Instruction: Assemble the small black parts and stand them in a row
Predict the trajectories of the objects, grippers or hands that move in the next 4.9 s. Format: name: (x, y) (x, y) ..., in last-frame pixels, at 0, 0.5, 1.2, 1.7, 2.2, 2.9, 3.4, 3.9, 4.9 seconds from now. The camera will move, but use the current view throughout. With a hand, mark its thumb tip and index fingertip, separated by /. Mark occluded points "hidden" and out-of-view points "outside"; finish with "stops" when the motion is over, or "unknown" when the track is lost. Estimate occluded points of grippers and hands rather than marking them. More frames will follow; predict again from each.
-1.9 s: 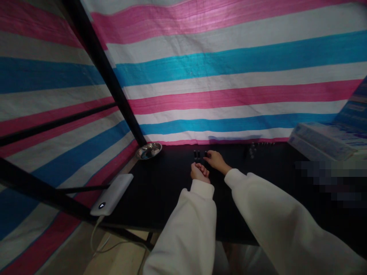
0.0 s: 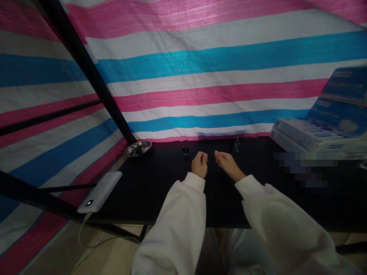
small black part with clear end: (208, 157) (207, 157) (207, 158) (206, 158) (209, 163) (211, 160) (210, 159) (231, 151) (236, 152)
left hand: (207, 155)/(208, 159) (204, 152)/(207, 162) (202, 151)/(204, 161) (199, 151)/(201, 161) (204, 153)/(202, 163) (203, 153)/(201, 156) (209, 155)/(209, 159) (206, 157)/(206, 159) (203, 156)/(203, 158)
right hand: (216, 152)/(218, 161) (215, 154)/(217, 162) (212, 160)/(212, 160) (213, 161)/(209, 157) (212, 166)/(212, 166) (215, 165)/(215, 164) (211, 164)/(211, 163) (230, 153)/(232, 154) (235, 154)/(238, 155)

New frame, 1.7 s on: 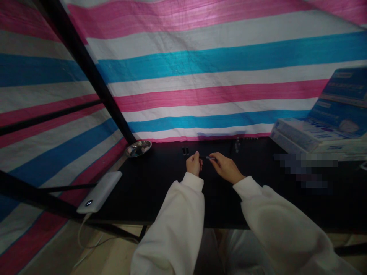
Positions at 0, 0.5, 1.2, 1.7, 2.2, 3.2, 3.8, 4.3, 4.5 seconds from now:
small black part with clear end: (205, 158) (209, 164) (210, 161) (210, 159) (231, 152) (235, 152) stops
left hand: (199, 151)/(201, 161) (204, 153)/(202, 163) (202, 153)/(201, 156) (209, 155)/(208, 159) (206, 157)/(206, 159) (203, 156)/(203, 158) (188, 156)/(188, 157) (187, 159)/(188, 160) (188, 160)/(189, 160)
right hand: (212, 161)/(209, 158) (211, 166)/(211, 166) (214, 165)/(215, 165) (211, 164)/(211, 163) (230, 153)/(232, 154) (235, 154)/(238, 156) (234, 162)/(238, 161) (191, 158)/(192, 151) (187, 156)/(187, 152)

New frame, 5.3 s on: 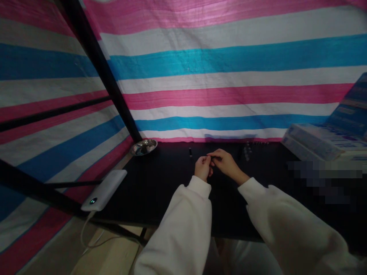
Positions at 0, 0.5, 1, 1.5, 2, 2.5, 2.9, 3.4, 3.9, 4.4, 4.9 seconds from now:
small black part with clear end: (210, 157) (220, 161) (220, 162) (221, 163) (225, 164) (246, 158) (246, 158) (253, 160) stops
small black part with clear end: (190, 152) (190, 152) (190, 152) (190, 152) (190, 152) (190, 152) (190, 152) (190, 152) (190, 152) (188, 151) (210, 155)
left hand: (210, 155)/(209, 158) (219, 161)/(217, 158) (215, 155)/(214, 161) (213, 154)/(210, 158) (220, 157)/(221, 163) (217, 158)/(219, 165) (217, 159)/(220, 166) (191, 154)/(193, 153) (181, 153)/(183, 153) (187, 150)/(191, 150) (214, 156)/(215, 155)
right hand: (215, 159)/(208, 154) (227, 155)/(227, 165) (226, 157)/(225, 161) (224, 166)/(222, 164) (222, 169)/(221, 168) (241, 159)/(242, 160) (240, 160)/(241, 160) (246, 161)/(249, 162) (248, 166)/(253, 166) (247, 160)/(250, 166) (222, 162)/(217, 166)

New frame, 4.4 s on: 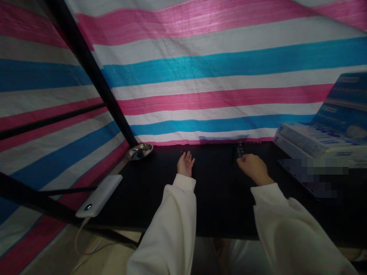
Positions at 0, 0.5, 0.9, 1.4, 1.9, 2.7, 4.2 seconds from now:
small black part with clear end: (183, 154) (203, 157) (207, 161) (208, 164) (209, 164) (219, 156) (237, 163)
left hand: (182, 153)/(186, 153) (207, 158)/(208, 157) (209, 159)/(208, 162) (207, 157)/(207, 161) (206, 157)/(206, 160) (214, 162)/(210, 166) (209, 162)/(209, 164)
right hand: (240, 161)/(243, 166) (214, 164)/(211, 167) (212, 165)/(210, 168) (212, 167)/(212, 170) (213, 169)/(215, 171) (218, 162)/(217, 161) (235, 164)/(236, 164)

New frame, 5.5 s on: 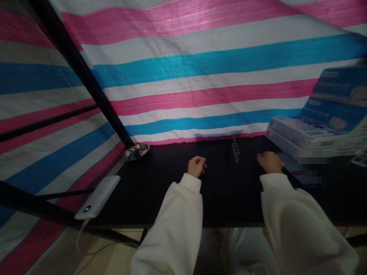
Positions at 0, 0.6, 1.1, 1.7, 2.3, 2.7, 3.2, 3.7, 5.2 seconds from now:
small black part with clear end: (237, 160) (237, 160) (236, 158) (210, 152) (207, 154) (209, 153) (205, 156) (186, 154) (183, 152)
left hand: (205, 158)/(205, 161) (226, 162)/(228, 153) (222, 155)/(221, 152) (198, 155)/(197, 153) (200, 155)/(199, 154) (202, 157)/(200, 156) (205, 158)/(204, 155) (189, 156)/(187, 155) (229, 158)/(228, 152)
right hand: (258, 155)/(261, 158) (245, 158)/(244, 156) (236, 157)/(240, 157) (213, 155)/(211, 151) (212, 158)/(207, 153) (214, 157)/(212, 144) (210, 167)/(206, 148) (214, 164)/(205, 152) (233, 157)/(240, 155)

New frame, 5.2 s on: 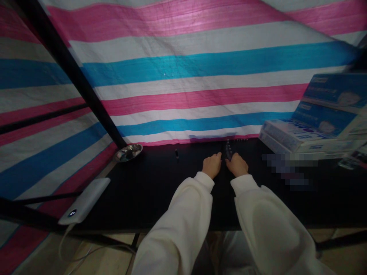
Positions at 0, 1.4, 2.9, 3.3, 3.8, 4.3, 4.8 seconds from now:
small black part with clear end: (228, 159) (199, 161) (200, 164) (200, 165) (189, 156) (181, 155) (182, 156)
left hand: (222, 161)/(222, 155) (194, 162)/(191, 161) (198, 166)/(196, 164) (198, 166)/(197, 164) (167, 155)/(172, 158) stops
right hand: (227, 159)/(233, 158) (208, 164)/(205, 161) (206, 166)/(201, 158) (203, 168)/(199, 164) (188, 160)/(189, 160) (182, 159)/(182, 157) (186, 163)/(187, 161)

